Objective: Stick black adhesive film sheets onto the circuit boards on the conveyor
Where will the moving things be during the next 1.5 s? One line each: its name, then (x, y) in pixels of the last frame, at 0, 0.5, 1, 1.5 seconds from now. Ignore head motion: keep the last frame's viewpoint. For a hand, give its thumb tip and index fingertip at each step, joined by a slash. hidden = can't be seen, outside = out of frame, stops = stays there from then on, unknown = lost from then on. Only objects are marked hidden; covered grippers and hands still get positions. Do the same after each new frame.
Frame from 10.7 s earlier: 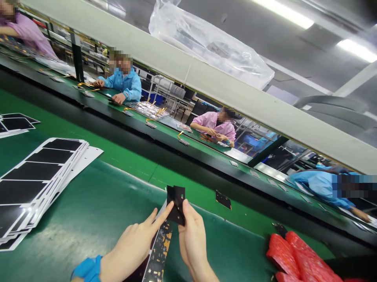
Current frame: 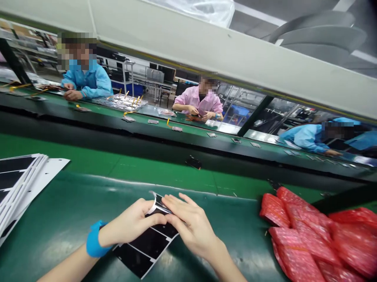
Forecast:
white backing sheet with black films: (147, 237) (145, 243) (150, 243) (138, 221)
black adhesive film: (163, 219) (161, 227) (162, 234) (183, 180)
left hand: (167, 217)/(166, 224) (166, 222)/(162, 226) (166, 227)/(154, 236) (142, 207)/(154, 179)
right hand: (168, 215)/(157, 201) (168, 217)/(159, 203) (168, 220)/(155, 216) (192, 178)/(179, 179)

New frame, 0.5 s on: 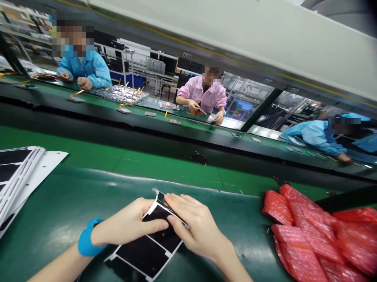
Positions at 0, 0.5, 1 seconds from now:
white backing sheet with black films: (147, 243) (153, 243) (140, 219)
black adhesive film: (164, 226) (165, 234) (187, 177)
left hand: (169, 221)/(165, 224) (169, 227)/(157, 235) (143, 204)/(156, 175)
right hand: (172, 216)/(161, 200) (171, 219)/(157, 214) (197, 175)/(183, 175)

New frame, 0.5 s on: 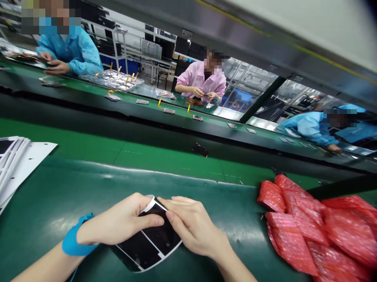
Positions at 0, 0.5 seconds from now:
white backing sheet with black films: (150, 237) (136, 213)
black adhesive film: (163, 227) (186, 169)
left hand: (167, 220)/(154, 229) (139, 197)/(152, 167)
right hand: (169, 213)/(154, 208) (196, 167)/(181, 167)

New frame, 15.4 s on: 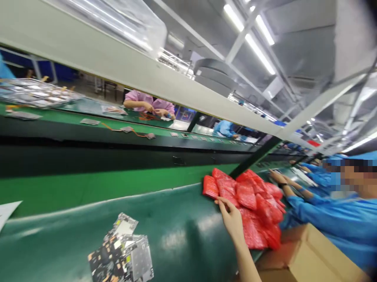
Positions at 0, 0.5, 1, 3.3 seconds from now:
red bubble-wrap packet: (210, 187) (208, 192) (149, 265) hidden
right hand: (219, 198)/(215, 198) (208, 197)/(209, 195) outside (182, 220)/(175, 220)

